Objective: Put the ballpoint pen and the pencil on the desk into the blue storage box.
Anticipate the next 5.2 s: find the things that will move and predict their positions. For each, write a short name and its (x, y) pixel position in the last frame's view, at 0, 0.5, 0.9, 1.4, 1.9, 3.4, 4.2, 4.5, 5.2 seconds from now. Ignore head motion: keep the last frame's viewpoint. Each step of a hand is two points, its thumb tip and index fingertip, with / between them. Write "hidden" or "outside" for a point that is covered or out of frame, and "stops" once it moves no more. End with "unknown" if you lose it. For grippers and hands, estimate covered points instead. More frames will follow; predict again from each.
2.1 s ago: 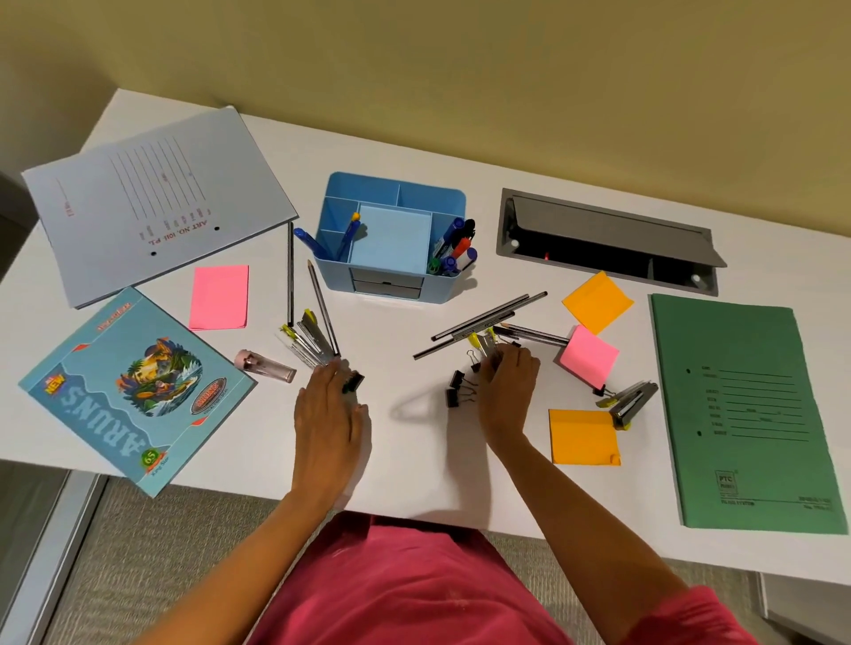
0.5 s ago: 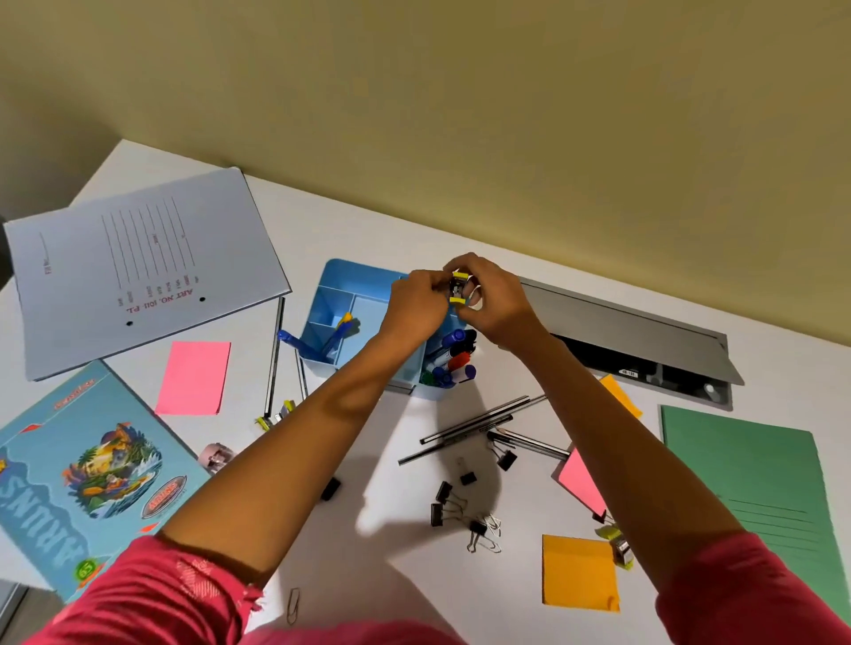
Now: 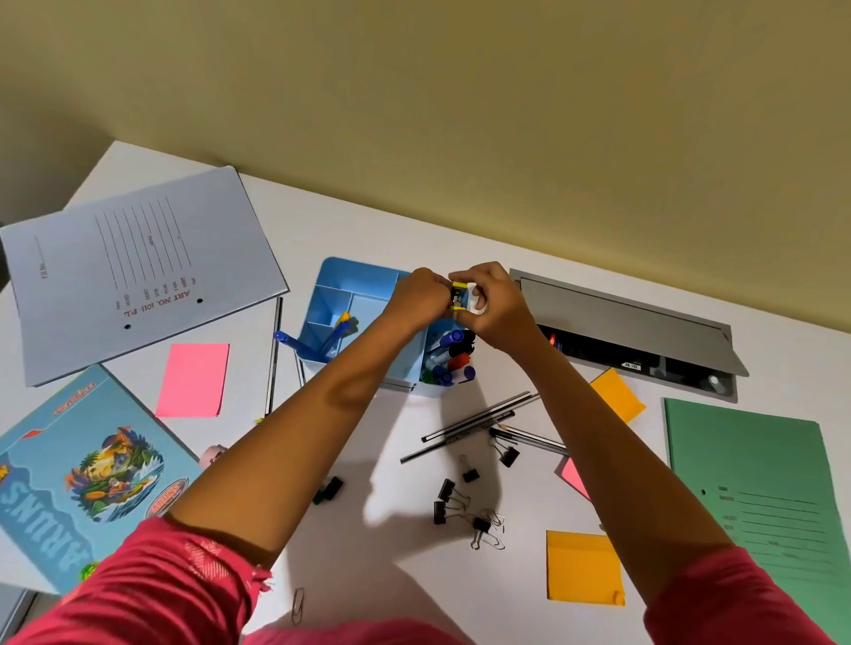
yellow and silver stapler: (287, 423) (287, 423) (287, 423) (287, 423) (291, 416) (456, 357) (448, 286) (449, 292) (443, 297)
left hand: (444, 307)/(453, 303) (441, 287)/(452, 284) (403, 296)/(424, 290) (289, 512)/(314, 500) (252, 536)/(273, 518) (382, 354)/(398, 341) (423, 269)/(431, 278) (448, 264)/(456, 289) (434, 262)/(426, 281)
right hand: (456, 313)/(456, 276) (484, 304)/(492, 274) (510, 384)/(516, 361) (377, 493)/(361, 481) (296, 441)/(308, 426) (439, 375)/(476, 341) (437, 300)/(449, 272) (433, 306)/(447, 275) (535, 352)/(537, 336)

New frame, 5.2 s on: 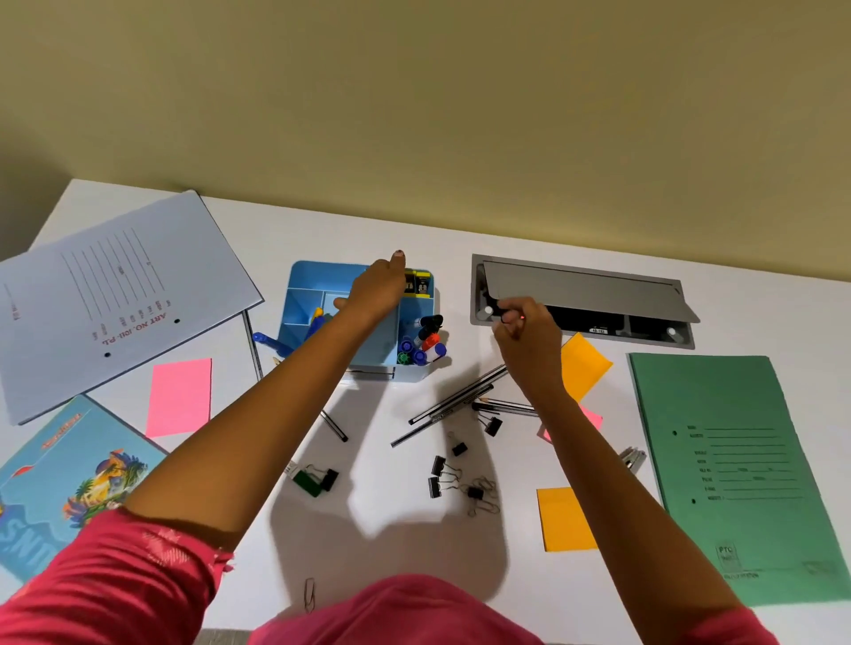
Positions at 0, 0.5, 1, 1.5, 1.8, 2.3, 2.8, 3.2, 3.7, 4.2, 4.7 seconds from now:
yellow and silver stapler: (632, 459) (624, 456) (617, 453) (539, 360) (444, 269) (407, 263) (402, 278) (401, 280) stops
left hand: (395, 252)/(392, 271) (355, 360)/(366, 354) (367, 403)/(390, 392) (351, 342)/(367, 350) (346, 278)/(364, 293) (362, 234)/(388, 266) (388, 258)/(401, 275) (382, 247)/(398, 280) (383, 240)/(386, 288) (374, 247)/(389, 263) (345, 362)/(377, 370)
right hand: (501, 323)/(500, 308) (587, 459)/(628, 467) (599, 464)/(607, 486) (552, 370)/(557, 360) (448, 280)/(471, 253) (393, 274)/(399, 246) (396, 290)/(394, 261) (397, 295)/(394, 266) (438, 263)/(422, 258) (521, 328)/(516, 321) (509, 414)/(507, 399)

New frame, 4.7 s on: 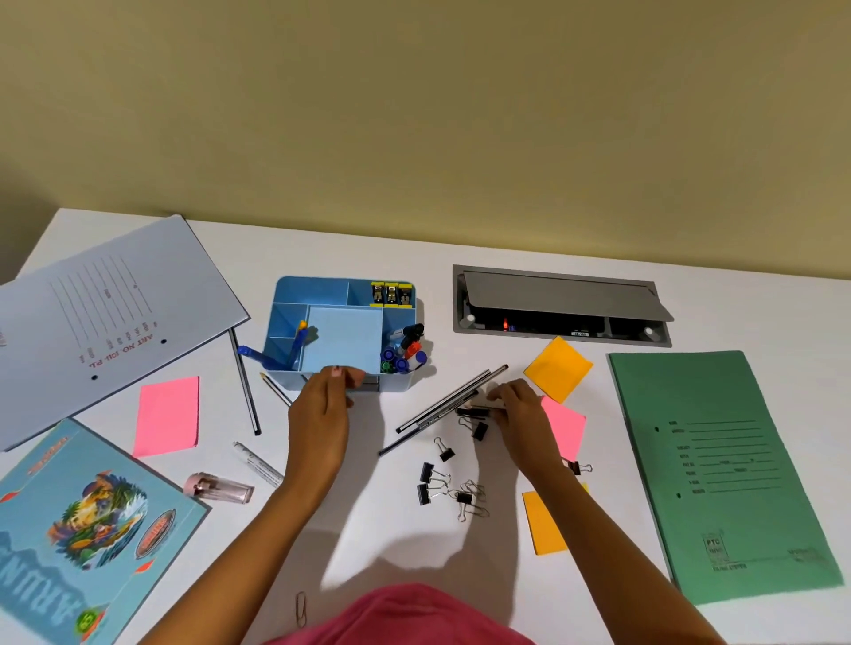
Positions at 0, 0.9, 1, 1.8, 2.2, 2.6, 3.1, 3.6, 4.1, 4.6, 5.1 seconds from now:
black ballpoint pen: (479, 411) (404, 325) (339, 325) (295, 351) (299, 348) (299, 348) (299, 348) (299, 348) hidden hidden hidden
black and silver striped pencil: (495, 415) (495, 415) (495, 415) (495, 415) (495, 415) (495, 415) (487, 416) (470, 304) (315, 273) (304, 296) (299, 310)
blue ballpoint pen: (261, 358) (261, 358) (266, 348) (285, 344) (296, 348) stops
left hand: (329, 371)/(361, 378) (244, 362)/(232, 343) (249, 352)/(242, 335) (279, 345)/(286, 319) (281, 365)/(269, 342) (337, 438)/(350, 438) (374, 474)/(358, 429) (335, 467)/(314, 429) (357, 461)/(336, 420) stops
right hand: (496, 418)/(493, 403) (402, 334)/(401, 321) (346, 329)/(347, 319) (310, 354)/(311, 317) (347, 360)/(337, 342) (476, 428)/(469, 413) (506, 447)/(500, 424) (473, 304)/(477, 293) (329, 253)/(323, 257) (308, 288)/(303, 290) (348, 378)/(340, 364)

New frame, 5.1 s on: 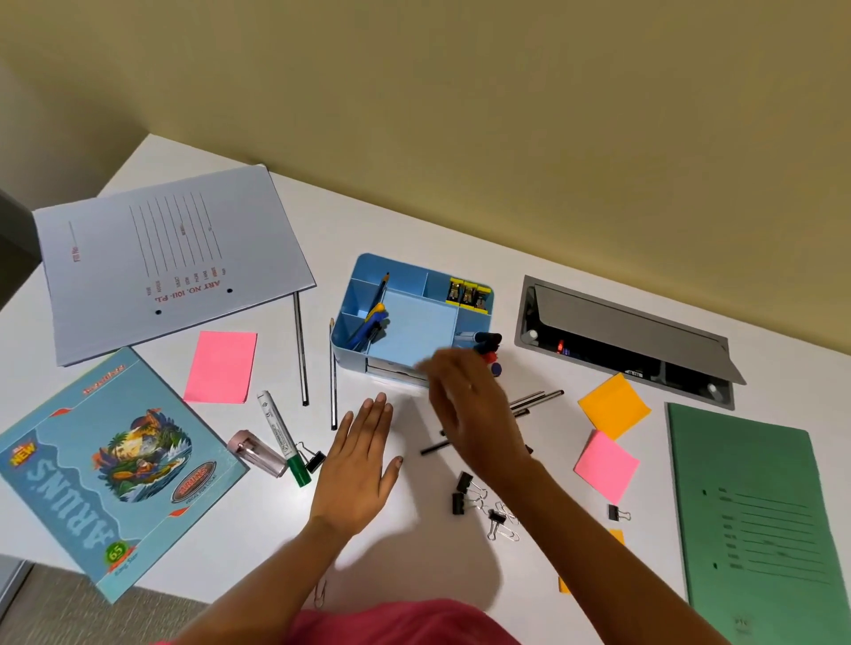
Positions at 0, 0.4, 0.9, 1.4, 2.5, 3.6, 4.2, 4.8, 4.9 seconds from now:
black and silver striped pencil: (437, 447) (437, 447) (476, 448) (476, 428) (391, 285) (387, 275) stops
black and silver striped pencil: (537, 402) (537, 402) (537, 402) (537, 402) hidden (493, 437) (418, 251) (376, 274) (376, 274)
left hand: (395, 455)/(385, 408) (395, 454)/(384, 408) (380, 456)/(378, 413) stops
right hand: (428, 377)/(422, 360) (485, 447)/(486, 411) (483, 456)/(488, 424) (485, 449)/(488, 423) (409, 270)/(410, 267) (493, 440)/(491, 428) (415, 254)/(420, 251) (464, 287)/(457, 274) (519, 323)/(510, 310)

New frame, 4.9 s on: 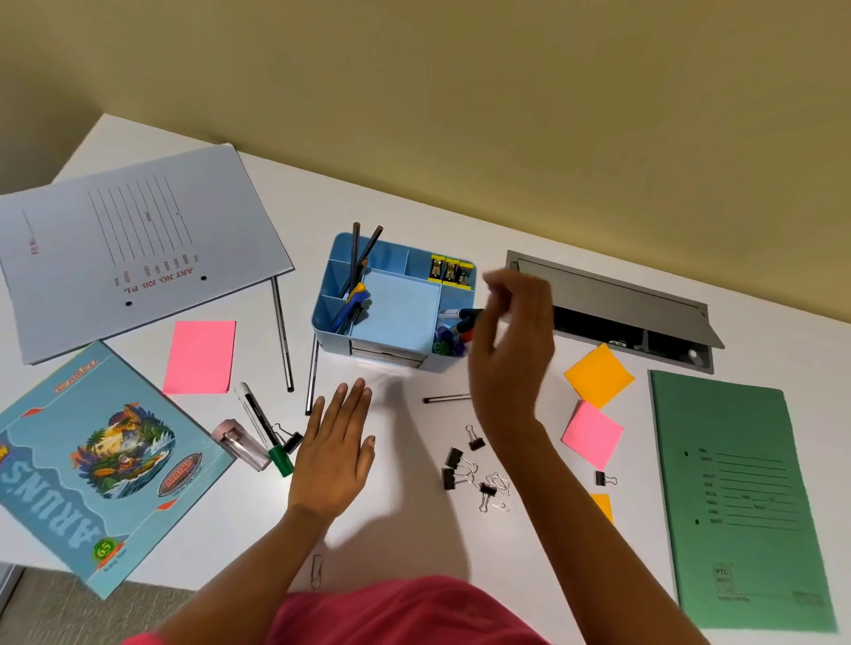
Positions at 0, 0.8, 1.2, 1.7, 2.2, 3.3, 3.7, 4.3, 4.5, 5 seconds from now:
black and silver striped pencil: (452, 398) (479, 398) (473, 392) (421, 304) (364, 252) hidden hidden hidden hidden hidden
black and silver striped pencil: (312, 372) (312, 372) (312, 372) (312, 372) (312, 372) (288, 357) (335, 266) (341, 260) stops
black and silver striped pencil: (282, 332) (282, 332) (282, 332) (282, 332) (282, 332) (282, 332) (282, 332) (282, 332) (282, 332) (262, 339)
left hand: (366, 437)/(362, 392) (365, 437)/(362, 392) (338, 462)/(355, 430) (259, 501)/(222, 465) (262, 500)/(223, 462) stops
right hand: (501, 296)/(491, 284) (496, 417)/(495, 400) (480, 410)/(457, 387) (406, 299)/(401, 302) (362, 250)/(371, 253) (312, 407)/(320, 409) (311, 287)/(320, 291) (360, 255)/(368, 233) (286, 307)/(284, 297) (302, 382)/(308, 376)

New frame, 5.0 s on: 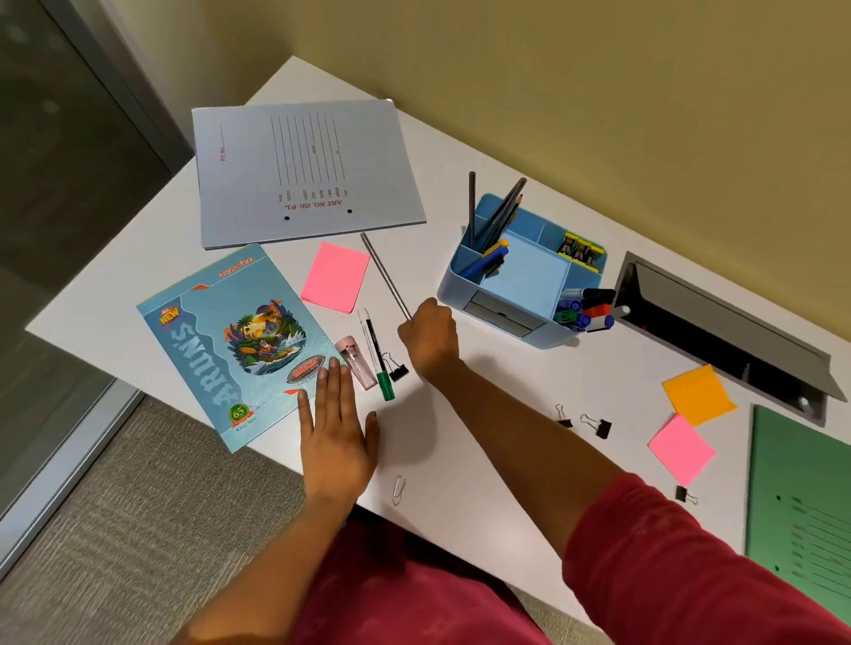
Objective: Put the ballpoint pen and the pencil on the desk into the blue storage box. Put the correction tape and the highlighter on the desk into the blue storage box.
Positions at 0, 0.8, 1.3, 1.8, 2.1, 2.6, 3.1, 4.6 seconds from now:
black and silver striped pencil: (387, 277) (541, 166) (530, 198) (494, 200) hidden hidden hidden hidden
pink translucent correction tape: (356, 362) (356, 362) (356, 362) (356, 362) (356, 362) (356, 362) (356, 362) (441, 353)
left hand: (368, 412)/(340, 370) (369, 415)/(342, 371) (367, 413)/(341, 372) (366, 415)/(341, 372) (368, 413)/(341, 372) (369, 414)/(342, 370) (366, 414)/(341, 369) (439, 365)/(424, 319)
right hand: (415, 323)/(420, 320) (506, 212)/(515, 219) (507, 225)/(515, 220) (466, 195)/(507, 166) (475, 202)/(478, 195) (502, 207)/(500, 206) (508, 204)/(524, 192) (444, 360)/(437, 333)

